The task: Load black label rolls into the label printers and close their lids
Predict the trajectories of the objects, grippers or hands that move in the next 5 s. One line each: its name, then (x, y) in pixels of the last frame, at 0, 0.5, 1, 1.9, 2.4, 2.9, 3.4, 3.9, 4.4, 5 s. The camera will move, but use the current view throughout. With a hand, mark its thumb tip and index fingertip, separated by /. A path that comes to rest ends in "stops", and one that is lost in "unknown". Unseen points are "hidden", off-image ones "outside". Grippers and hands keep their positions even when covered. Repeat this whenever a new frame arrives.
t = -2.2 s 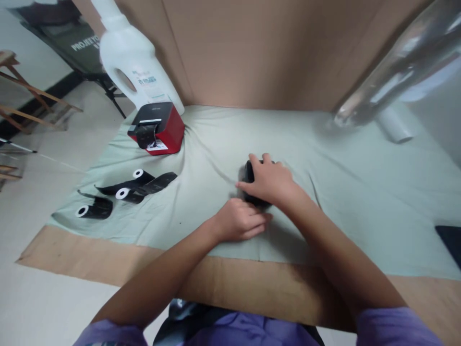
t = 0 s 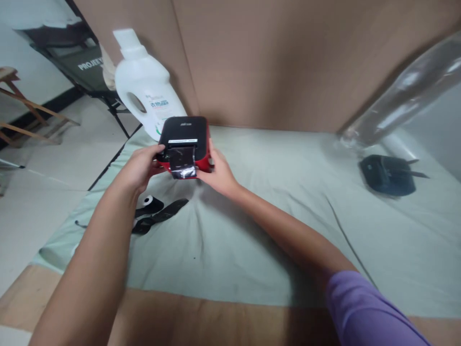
red and black label printer: (184, 146) (289, 191) (289, 193) (290, 194) (290, 194) (290, 194) (288, 196) (286, 191) stops
black label roll: hidden hidden hidden hidden hidden (283, 194) (279, 191) (243, 172) (137, 185) (138, 187)
left hand: (165, 146)/(168, 151) (248, 185)/(255, 201) (253, 198)/(258, 186) (264, 219)/(271, 206) (266, 220)/(275, 201) (264, 222)/(280, 208) (274, 185)/(280, 189) (237, 181)/(245, 156) (143, 187)/(137, 185) (138, 229)/(133, 223)
right hand: (194, 170)/(207, 133) (284, 218)/(309, 177) (285, 218)/(303, 184) (284, 224)/(314, 186) (284, 224)/(314, 186) (284, 224)/(312, 186) (286, 222)/(309, 186) stops

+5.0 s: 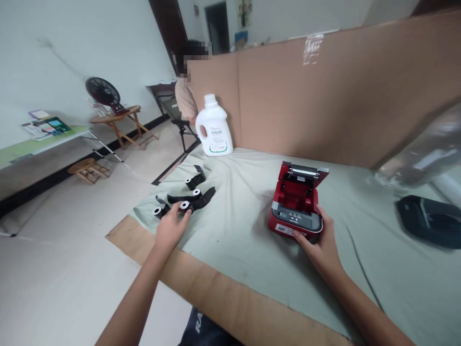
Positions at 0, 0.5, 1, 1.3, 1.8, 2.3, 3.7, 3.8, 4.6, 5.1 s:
red and black label printer: (297, 205) (296, 206) (305, 197) (305, 197) (298, 206) stops
black label roll: (187, 207) (201, 202) (290, 200) (290, 193) (291, 200) (295, 205) hidden hidden hidden hidden
left hand: (188, 209)/(185, 206) (209, 202)/(204, 195) (297, 207)/(290, 199) (292, 220)/(273, 190) (296, 237)/(300, 228) (294, 234)/(304, 231) (288, 243)/(304, 236) (280, 230)/(290, 226) (286, 225)/(293, 223) (278, 201)/(278, 193)
right hand: (293, 231)/(316, 205) (304, 225)/(311, 209) (297, 209)/(292, 209) (297, 200)/(291, 200) (300, 201)/(295, 204) (319, 177)/(323, 186) (321, 199)/(312, 188) (320, 203)/(312, 188) (317, 210)/(314, 192) (316, 211)/(314, 195)

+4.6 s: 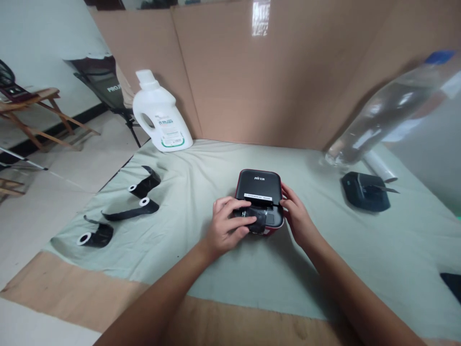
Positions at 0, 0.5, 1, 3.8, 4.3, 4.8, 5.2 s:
small black label printer: (365, 191) (365, 191) (365, 191) (362, 191) (337, 190) (247, 184) (248, 195)
red and black label printer: (259, 200) (258, 201) (259, 201) (167, 157) stops
black label roll: (139, 189) (139, 189) (139, 189) (142, 185) (135, 191) (134, 198) (134, 198)
left hand: (248, 225)/(255, 220) (240, 198)/(239, 188) (240, 196)/(239, 182) (146, 189)/(144, 187) (134, 189)/(140, 173) (240, 202)/(242, 183) (237, 208)/(246, 195)
right hand: (279, 200)/(275, 181) (278, 202)/(275, 184) (278, 200)/(275, 186) (355, 183)/(372, 186) (328, 187)/(371, 174) (242, 186)/(266, 161) (244, 197)/(273, 175)

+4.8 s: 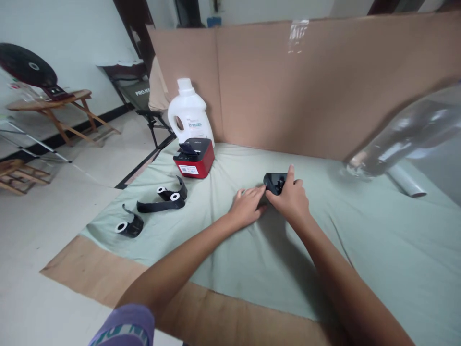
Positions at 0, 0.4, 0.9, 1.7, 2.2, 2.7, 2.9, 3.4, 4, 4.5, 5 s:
small black label printer: (277, 187) (281, 198) (283, 202) stops
left hand: (264, 205)/(267, 187) (261, 211)/(270, 199) (260, 210)/(270, 196) (260, 212)/(273, 194) (261, 208)/(272, 198) (263, 210)/(274, 199) (260, 212)/(274, 196) stops
right hand: (269, 189)/(293, 167) (270, 200)/(300, 181) (295, 203)/(308, 189) (280, 223)/(294, 198) (278, 224)/(293, 199) stops

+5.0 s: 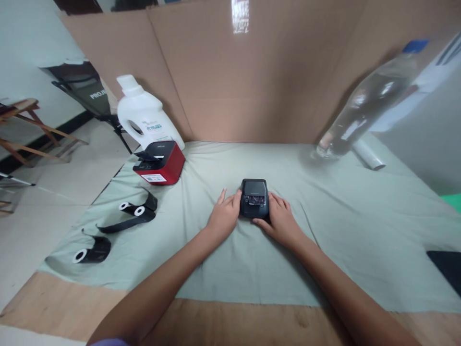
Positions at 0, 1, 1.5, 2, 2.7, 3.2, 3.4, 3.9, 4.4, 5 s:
left hand: (232, 208)/(242, 191) (228, 210)/(242, 191) (230, 211)/(243, 192) (230, 209)/(242, 196) (230, 210)/(242, 198) (231, 212)/(242, 200) (231, 213)/(243, 199) (232, 213)/(244, 197) (232, 211)/(241, 196) (231, 210)/(236, 204)

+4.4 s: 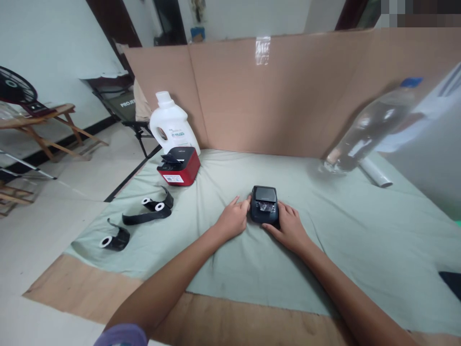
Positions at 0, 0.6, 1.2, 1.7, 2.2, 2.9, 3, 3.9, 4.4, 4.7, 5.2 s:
left hand: (242, 215)/(251, 201) (242, 213)/(247, 208) (242, 212)/(248, 206) (248, 201)/(249, 197) (250, 201)/(250, 205) stops

